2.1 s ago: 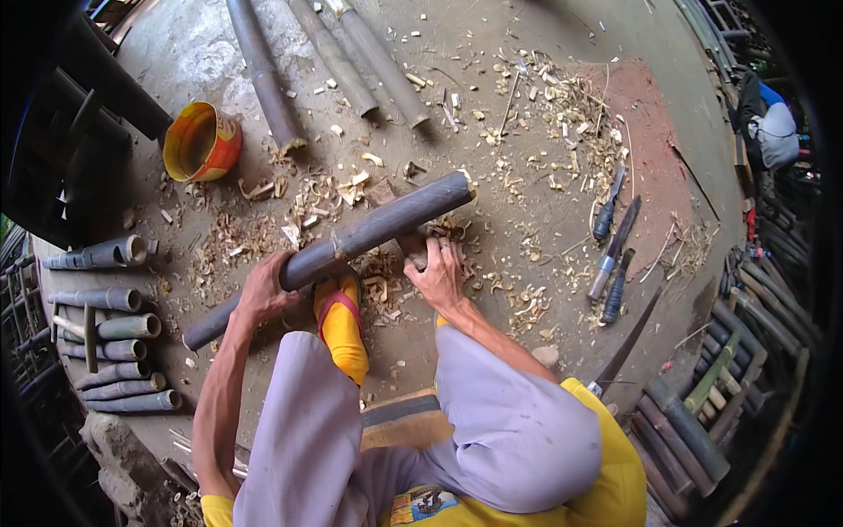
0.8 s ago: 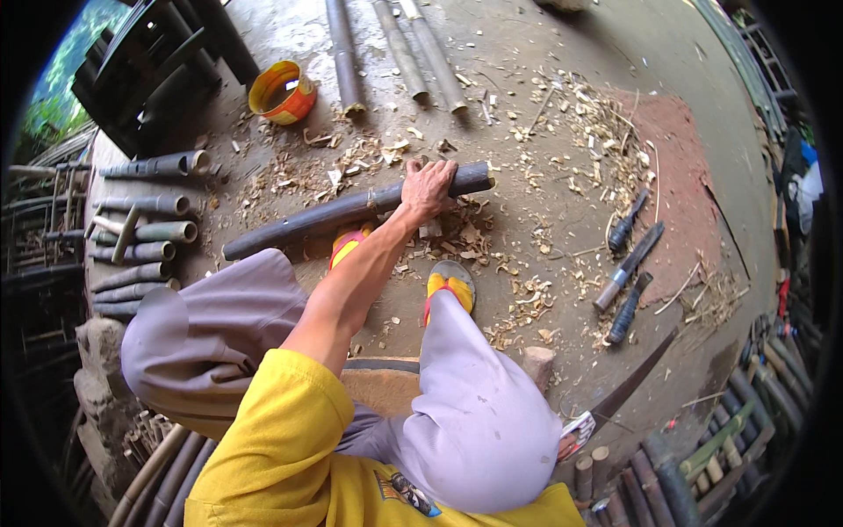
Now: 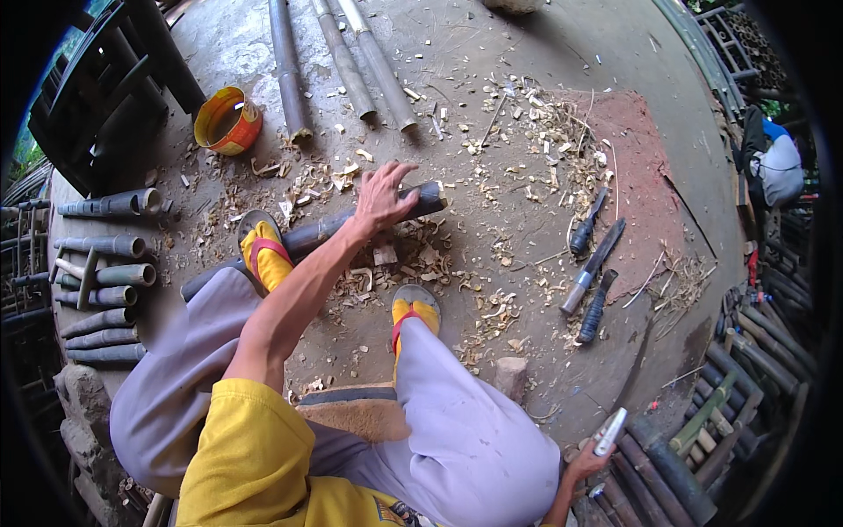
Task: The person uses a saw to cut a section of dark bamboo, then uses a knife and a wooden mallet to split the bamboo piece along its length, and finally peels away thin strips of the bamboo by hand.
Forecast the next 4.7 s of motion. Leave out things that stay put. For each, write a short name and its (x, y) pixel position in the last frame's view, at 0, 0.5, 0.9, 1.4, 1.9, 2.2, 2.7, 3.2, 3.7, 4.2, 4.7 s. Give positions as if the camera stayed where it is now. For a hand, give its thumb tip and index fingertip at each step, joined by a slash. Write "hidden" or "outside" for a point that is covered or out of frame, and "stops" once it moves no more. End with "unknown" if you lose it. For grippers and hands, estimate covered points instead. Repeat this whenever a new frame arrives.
dark bamboo section: (323, 233) (329, 217) (329, 217) (329, 217) (326, 229) (316, 231) (324, 226) (319, 230) (317, 233) (315, 232) (323, 231)
hand saw with flag-pattern handle: (630, 382) (605, 252) (479, 234) (540, 248) (478, 249) (460, 243) (456, 249) (450, 266) (456, 283) (454, 266) (436, 203)
pale grey bamboo pole: (379, 63) (350, 51) (346, 68) stops
grey-green bamboo pole: (342, 58) (324, 50) (321, 73) stops
left hand: (415, 196)/(414, 163) (350, 113)/(365, 90) (395, 173)/(404, 162) outside (414, 220)/(410, 187) (430, 212)/(417, 193) (427, 199)/(410, 199) (421, 203)/(404, 202) (421, 216)/(408, 203) (414, 223)/(408, 202) (417, 223)/(414, 203)
right hand: (594, 441)/(606, 442) (589, 358)/(618, 339) (495, 332)/(515, 302) (533, 347)/(554, 324) (495, 350)/(516, 319) (482, 344)/(502, 315) (478, 358)/(498, 330) (474, 381)/(488, 353) (480, 390)/(495, 365) (468, 343)/(479, 317) (454, 299)/(465, 265)

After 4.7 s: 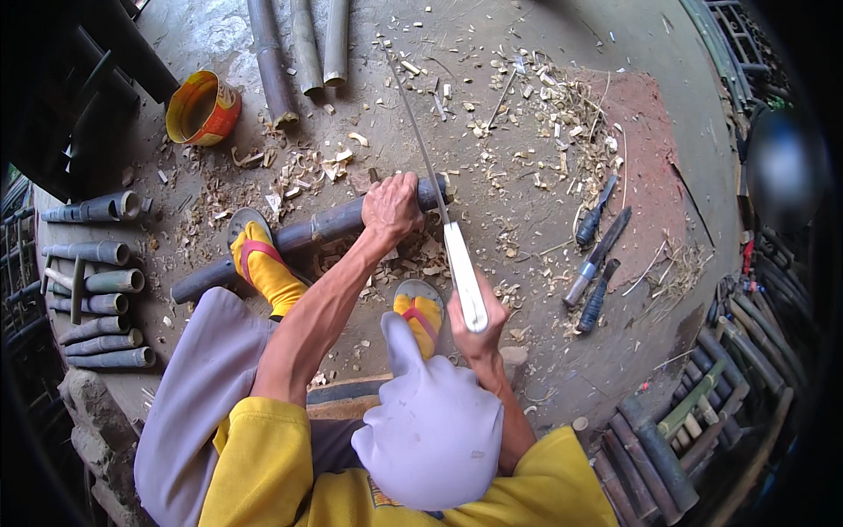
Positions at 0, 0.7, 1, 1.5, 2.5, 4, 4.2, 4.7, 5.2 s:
dark bamboo section: (314, 231) (308, 222) (344, 211) (354, 212) (354, 221) stops
hand saw with flag-pattern handle: (439, 198) (550, 162) (539, 161) stops
black-handled chisel knife: (595, 212) (595, 212) (595, 212) (602, 213) (418, 260) (376, 219) (370, 252) (366, 242) (381, 190)
wooden log mallet: (514, 365) (514, 365) (514, 365) (514, 365) (514, 365) (507, 241) (507, 251) (506, 261) (580, 226)
left hand: (414, 209)/(410, 188) (309, 236)/(308, 205) (348, 233)/(344, 197) (357, 237)/(353, 197) (446, 279)/(461, 244) (435, 216)/(423, 197) (436, 251)/(429, 229) (434, 253)/(422, 231) (439, 193)/(423, 177)
right hand: (458, 299)/(470, 264) (517, 233)/(532, 199) (582, 272)/(599, 256) (590, 221)/(604, 218) (509, 373)/(540, 358) (475, 300)/(560, 210) (483, 311)/(566, 226) (482, 309)/(551, 240) (524, 273)/(605, 176)

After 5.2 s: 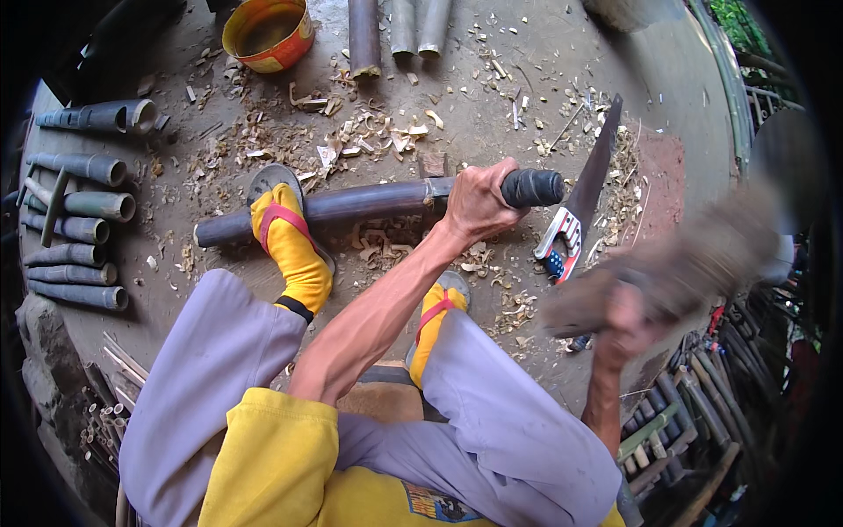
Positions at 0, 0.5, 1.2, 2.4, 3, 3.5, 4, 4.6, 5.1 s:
black-handled chisel knife: (507, 188) (502, 184) (496, 188) (424, 133) (481, 152) (472, 136) (458, 137) (482, 139) (507, 149)
wooden log mallet: (672, 270) (603, 234) (645, 244) (519, 288) (573, 172) (588, 182) (575, 232) (596, 228) (600, 153)
left hand: (516, 200)/(507, 182) (512, 193)/(502, 180) (506, 204)/(500, 184) (450, 138)/(437, 123) (500, 165)/(491, 144) (500, 151)/(488, 132) (494, 149)/(477, 140) (510, 152)/(499, 145) (529, 167)/(520, 148)
right hand: (623, 293)/(676, 236) (587, 277)/(652, 223) (604, 284)/(680, 237) (499, 324)/(542, 286) (579, 215)/(626, 142) (567, 214)/(624, 151) (556, 255)/(609, 211) (571, 253)/(628, 210) (614, 192)/(655, 128)

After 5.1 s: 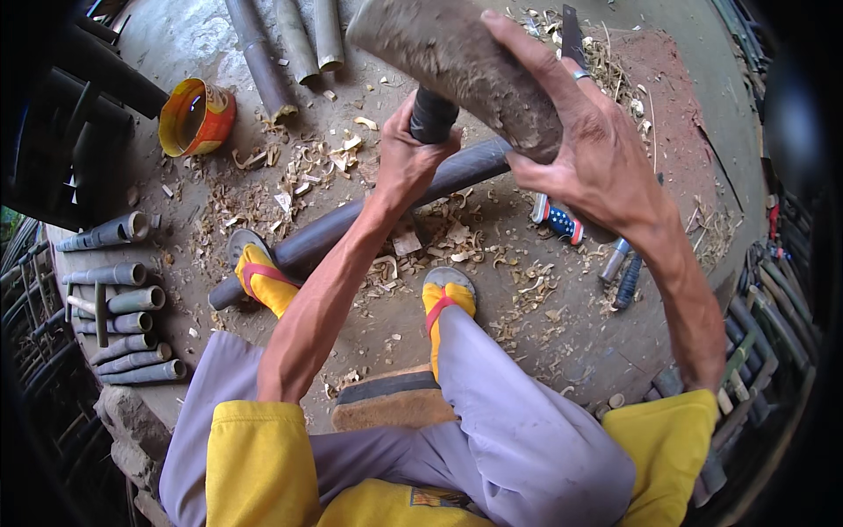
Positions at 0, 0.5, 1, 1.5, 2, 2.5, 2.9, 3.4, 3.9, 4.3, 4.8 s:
black-handled chisel knife: (429, 125) (393, 113) (418, 115) (455, 108) (436, 141) (406, 107) (504, 250) (497, 256) (491, 159) (479, 142) (412, 199)
wooden log mallet: (494, 86) (624, 136) (630, 152) (670, 105) (670, 144) (637, 197) (613, 221) (604, 229) (730, 243) (733, 210) (666, 199)
left hand: (463, 134)/(446, 117) (420, 110)/(404, 114) (458, 120)/(438, 115) (483, 124)/(467, 107) (464, 153)/(458, 112) (440, 135)/(424, 84) (520, 259)/(527, 244) (520, 259)/(518, 251) (532, 174)/(523, 149) (506, 151)/(494, 121) (457, 186)/(435, 170)
right hand: (541, 130)/(563, 9) (596, 176)/(648, 95) (599, 189)/(658, 108) (580, 101)/outside (639, 166)/(706, 100) (610, 230)/(664, 176) (589, 248)/(641, 197) (581, 256)/(633, 204) (691, 281)/(759, 249) (640, 212)/(717, 96) (614, 238)/(690, 168)

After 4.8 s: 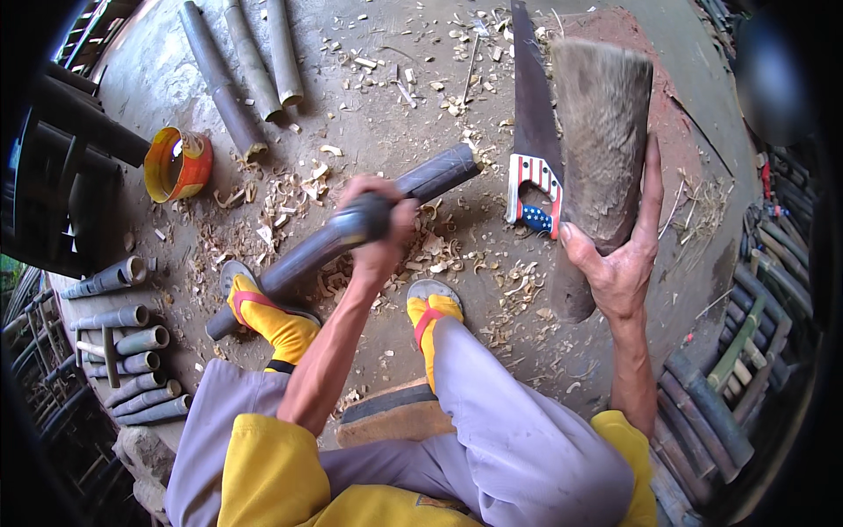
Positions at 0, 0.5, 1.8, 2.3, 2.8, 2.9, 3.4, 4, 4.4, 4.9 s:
black-handled chisel knife: (369, 219) (326, 143) (426, 119) (390, 139) (449, 258) (452, 282) (433, 285) (404, 286) (381, 248) (367, 259)
wooden log mallet: (599, 171) (563, 233) (571, 72) (555, 181) (480, 299) stops
left hand: (411, 200)/(387, 187) (366, 154)/(318, 122) (456, 123)/(437, 105) (408, 112)/(394, 113) (448, 260)/(459, 250) (455, 289)/(468, 272) (433, 186)/(434, 173) (445, 184)/(445, 177) (451, 185)/(454, 180) (458, 182)/(459, 179)
right hand: (572, 226)/(642, 137) (545, 262)/(592, 199) (552, 102)/outside (535, 230)/(585, 146) (504, 311)/(529, 250) (484, 311)/(496, 267) (435, 311)/(446, 287) (393, 309)/(396, 279) (388, 307)/(392, 281) (373, 314)/(372, 298)

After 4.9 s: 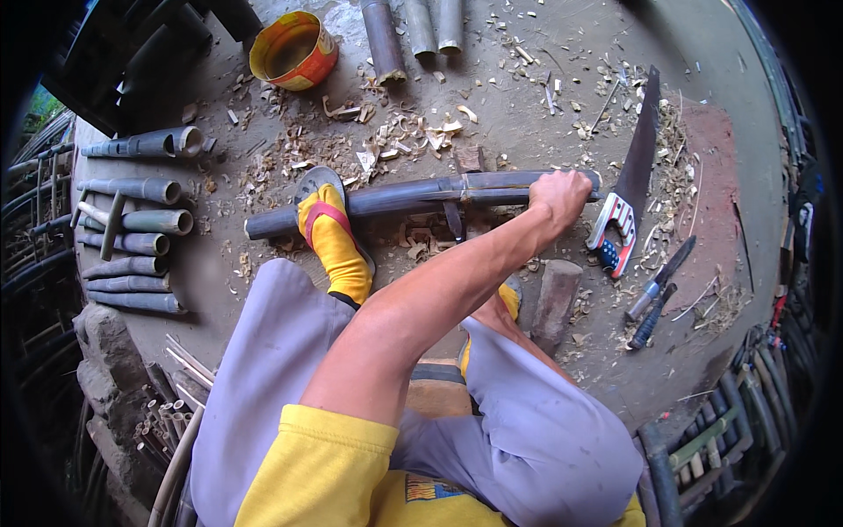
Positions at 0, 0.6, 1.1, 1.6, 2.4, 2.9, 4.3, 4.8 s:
dark bamboo section: (432, 192) (409, 192) (426, 193) (471, 187) (463, 189) (448, 189) (476, 190) (476, 190)
black-handled chisel knife: (456, 227) (457, 244) (435, 219) (472, 214) (435, 224) (414, 221) (661, 225) (654, 242)
left hand: (570, 194)/(569, 192) (503, 190)/(506, 172) (503, 190)/(503, 183) (546, 190)/(554, 170) (509, 189)/(508, 183) (508, 190)/(505, 173) (393, 497)/(393, 467) (404, 482)/(406, 464)
right hand: (441, 280)/(444, 265) (441, 271)/(458, 244) (426, 275)/(436, 251) (461, 267)/(471, 242) (425, 285)/(428, 271) (414, 282)/(418, 268) (637, 223)/(651, 234) (660, 213)/(673, 208)

